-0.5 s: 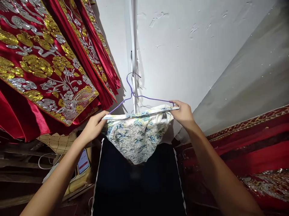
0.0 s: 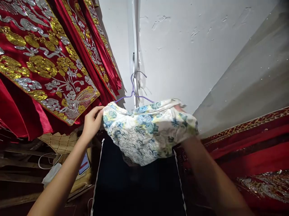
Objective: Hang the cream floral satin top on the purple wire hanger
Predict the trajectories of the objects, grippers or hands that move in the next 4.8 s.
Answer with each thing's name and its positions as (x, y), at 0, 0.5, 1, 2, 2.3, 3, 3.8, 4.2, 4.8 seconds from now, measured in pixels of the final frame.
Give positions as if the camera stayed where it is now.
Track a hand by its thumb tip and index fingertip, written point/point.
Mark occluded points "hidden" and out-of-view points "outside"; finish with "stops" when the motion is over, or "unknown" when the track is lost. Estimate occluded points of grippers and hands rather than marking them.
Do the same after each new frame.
cream floral satin top: (144, 130) (143, 127) (134, 129) (145, 128) (136, 130) (127, 128) (138, 125) (136, 122) (134, 125)
purple wire hanger: (136, 101) (134, 101) (108, 101) (156, 88) (150, 92) (135, 102) stops
left hand: (104, 111)/(106, 109) (106, 116)/(110, 105) (111, 100)/(109, 105) (103, 113)/(112, 115) (115, 127)/(115, 124) (115, 137)/(115, 132) (134, 145)/(134, 144) (132, 141)/(130, 138) (133, 133)/(133, 130)

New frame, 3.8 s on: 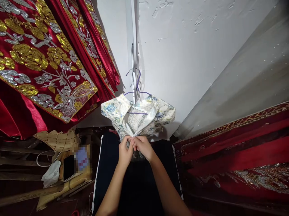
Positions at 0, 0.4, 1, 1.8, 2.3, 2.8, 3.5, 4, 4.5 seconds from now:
cream floral satin top: (138, 121) (136, 119) (134, 121) (136, 121) (146, 124) (140, 147) (127, 140) (134, 137) (131, 137)
purple wire hanger: (138, 96) (138, 96) (138, 96) (138, 96) (138, 96) (138, 96) (138, 96) (138, 96) (144, 103)
left hand: (134, 141)/(134, 140) (132, 138)/(130, 134) (133, 129)/(133, 127) (98, 118)/(100, 121) (130, 133)/(129, 134) (140, 128)/(142, 127) (110, 138)/(106, 144) (110, 130)/(113, 130) (111, 109)/(117, 101)
right hand: (132, 139)/(133, 145) (129, 132)/(129, 139) (138, 102)/(137, 109) (130, 131)/(130, 139) (155, 129)/(154, 135) (141, 130)/(134, 134) (137, 114)/(140, 117) (152, 118)/(159, 122) (143, 124)/(144, 128)

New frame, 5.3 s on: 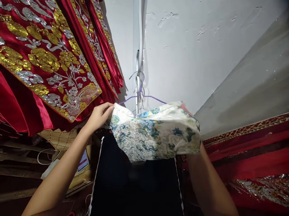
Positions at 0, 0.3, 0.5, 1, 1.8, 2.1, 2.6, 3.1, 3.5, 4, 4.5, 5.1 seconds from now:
cream floral satin top: (149, 133) (144, 129) (142, 130) (145, 151) (133, 130) (139, 128) (140, 128) (135, 121) (143, 124) (141, 129) (141, 125) (141, 129)
purple wire hanger: (142, 101) (140, 100) (141, 98) (123, 119) (129, 94) (137, 92) (138, 99) stops
left hand: (114, 107)/(116, 107) (107, 109)/(108, 110) (103, 105)/(104, 104) (125, 114)/(128, 110) (106, 116)/(107, 105) (129, 131)/(133, 120) (138, 143)/(140, 146) (141, 132)/(132, 130) (142, 107)/(128, 106) (141, 114)/(133, 110) (140, 128)/(139, 118) (124, 119)/(119, 126)

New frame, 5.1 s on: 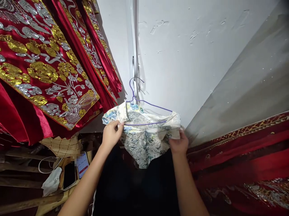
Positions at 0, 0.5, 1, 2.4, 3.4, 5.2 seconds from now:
cream floral satin top: (141, 133) (128, 130) (119, 140) (137, 143) (137, 141) (137, 129)
purple wire hanger: (140, 108) (140, 108) (140, 108) (140, 108) (139, 108) (113, 103)
left hand: (123, 124)/(118, 131) (108, 120)/(102, 128) (98, 126)/(94, 132) (127, 150)/(121, 156) (115, 120)/(117, 115) (115, 106)/(113, 107)
right hand: (180, 129)/(180, 129) (153, 139)/(155, 136) unknown

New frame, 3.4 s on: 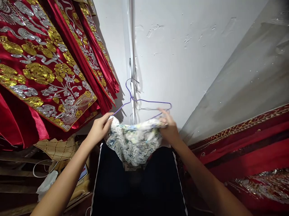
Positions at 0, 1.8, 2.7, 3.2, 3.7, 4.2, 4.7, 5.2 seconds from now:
cream floral satin top: (135, 140) (135, 128) (115, 155) (131, 131) (129, 132) (128, 131) (136, 129) (136, 136)
purple wire hanger: (136, 108) (111, 103) (128, 120) (134, 104) stops
left hand: (113, 120)/(115, 115) (112, 106)/(111, 107) (123, 125)/(124, 112) (116, 134)/(116, 131) (115, 144)/(117, 143) (123, 149)/(111, 142) (138, 148)/(137, 152) (133, 115)/(135, 114)
right hand: (158, 126)/(159, 112) (169, 107)/(149, 110) (151, 124)/(152, 110) (156, 118)/(158, 101) (139, 138)/(136, 144) (135, 143)/(135, 150) (140, 113)/(139, 118) (136, 116)/(134, 121)

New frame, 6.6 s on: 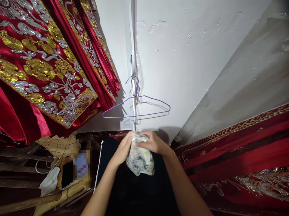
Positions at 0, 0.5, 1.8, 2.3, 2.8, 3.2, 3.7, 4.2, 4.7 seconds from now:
cream floral satin top: (140, 156) (132, 144) (151, 133) (144, 130) (138, 181) (122, 157) (137, 128) (138, 128) (131, 124)
purple wire hanger: (136, 106) (136, 106) (138, 103) (135, 97) (122, 141) (108, 137) (133, 96) (132, 102) (132, 102)
left hand: (132, 137)/(138, 138) (118, 148)/(115, 150) (114, 111)/(114, 108) (100, 108)/(102, 104) (124, 130)/(131, 128) (106, 135)/(106, 138) (125, 130)/(126, 122) (135, 144)/(137, 148) (137, 144)/(138, 139)
right hand: (137, 143)/(137, 143) (141, 118)/(141, 121) (171, 103)/(167, 106) (178, 110)/(174, 111) unknown

